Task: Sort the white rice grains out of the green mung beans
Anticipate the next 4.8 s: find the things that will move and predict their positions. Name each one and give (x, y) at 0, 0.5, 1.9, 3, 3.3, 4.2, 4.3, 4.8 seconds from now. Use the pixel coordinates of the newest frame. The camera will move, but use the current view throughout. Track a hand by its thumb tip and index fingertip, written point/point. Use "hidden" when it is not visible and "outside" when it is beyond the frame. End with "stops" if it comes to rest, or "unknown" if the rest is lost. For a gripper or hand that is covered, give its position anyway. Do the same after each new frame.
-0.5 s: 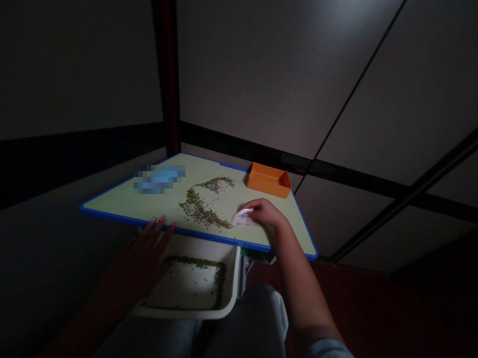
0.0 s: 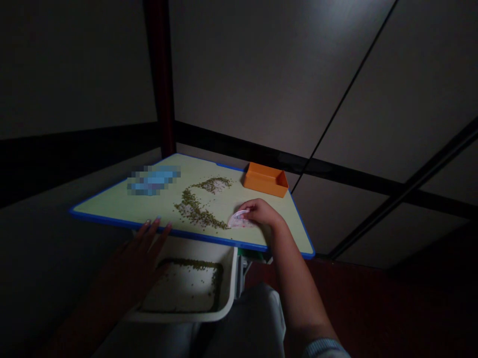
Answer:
clear pink plastic protractor: (239, 219) (243, 222) (243, 219) (241, 221) (241, 223) (242, 209) stops
right hand: (242, 218)/(237, 215) (241, 223)/(240, 219) (241, 216)/(244, 215) (238, 220)/(243, 217) (238, 220)/(245, 217) (245, 206)/(250, 207) stops

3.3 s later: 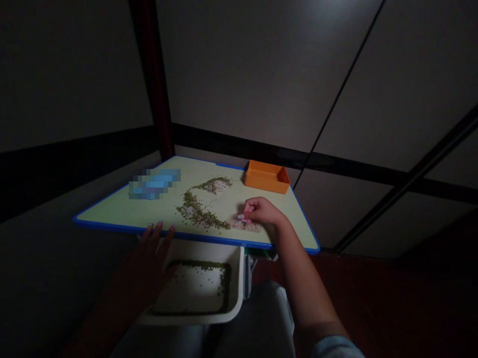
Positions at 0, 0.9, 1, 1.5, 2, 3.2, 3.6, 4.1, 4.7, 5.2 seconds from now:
clear pink plastic protractor: (243, 222) (245, 208) (245, 207) (244, 208) (238, 207) (237, 209) (239, 213) (244, 215) (251, 221) (252, 211)
right hand: (240, 220)/(247, 216) (247, 205)/(252, 206) (248, 205)/(254, 205) (248, 205)/(252, 206) (243, 205)/(246, 206) (241, 206)/(245, 206) (242, 209)/(246, 209) (245, 213)/(249, 212) (246, 219)/(252, 216) (255, 206)/(262, 208)

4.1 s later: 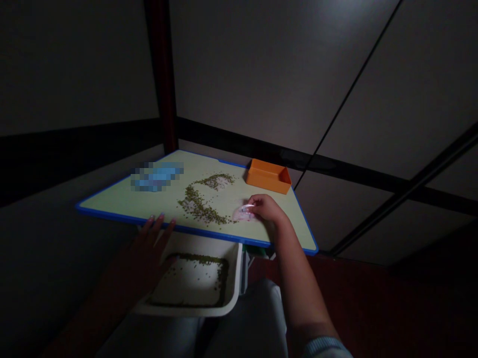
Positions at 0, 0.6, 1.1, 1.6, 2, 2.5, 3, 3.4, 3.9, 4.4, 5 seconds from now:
clear pink plastic protractor: (244, 213) (251, 219) (252, 209) (250, 211) (250, 222) (249, 225) (251, 230) (250, 231) (249, 223) (248, 225) (250, 218)
right hand: (246, 211)/(249, 210) (246, 216)/(252, 214) (256, 204)/(262, 206) (252, 208)/(258, 209) (247, 219)/(254, 217) (246, 220)/(254, 219) (249, 225)/(258, 223) (247, 226)/(257, 224) (247, 217)/(254, 218) (245, 219)/(254, 220) (248, 212)/(256, 214)

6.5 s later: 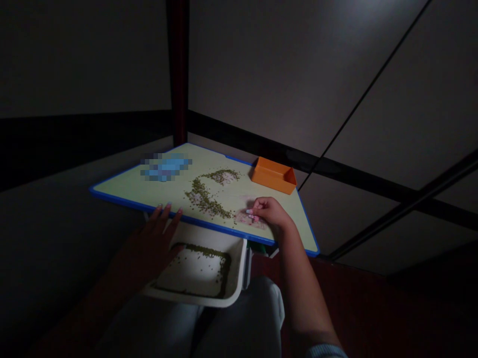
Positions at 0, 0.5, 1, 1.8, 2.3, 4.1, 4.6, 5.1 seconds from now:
clear pink plastic protractor: (250, 219) (248, 225) (249, 216) (247, 223) (249, 221) (255, 211) (254, 201) (244, 199)
right hand: (247, 212)/(255, 214) (246, 218)/(256, 219) (248, 211)/(256, 213) (245, 216)/(253, 218) (246, 214)/(255, 216) (254, 206)/(263, 209) (259, 196)/(265, 202) (248, 195)/(252, 199)

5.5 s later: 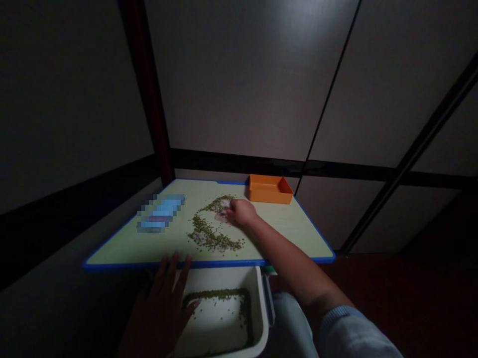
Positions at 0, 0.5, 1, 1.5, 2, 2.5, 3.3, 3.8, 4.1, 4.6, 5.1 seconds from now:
clear pink plastic protractor: (224, 215) (229, 228) (249, 230) (256, 233) (254, 235) (256, 240) (257, 234) (261, 238) (261, 239) (260, 237) (258, 235)
right hand: (226, 212)/(231, 212) (227, 223)/(233, 224) (249, 225)/(255, 227) (256, 227)/(261, 230) (253, 229)/(259, 232) (254, 234)/(259, 236) (256, 227)/(262, 230) (263, 229)/(269, 233) (261, 233)/(267, 235) (261, 230)/(267, 233) (258, 229)/(263, 232)

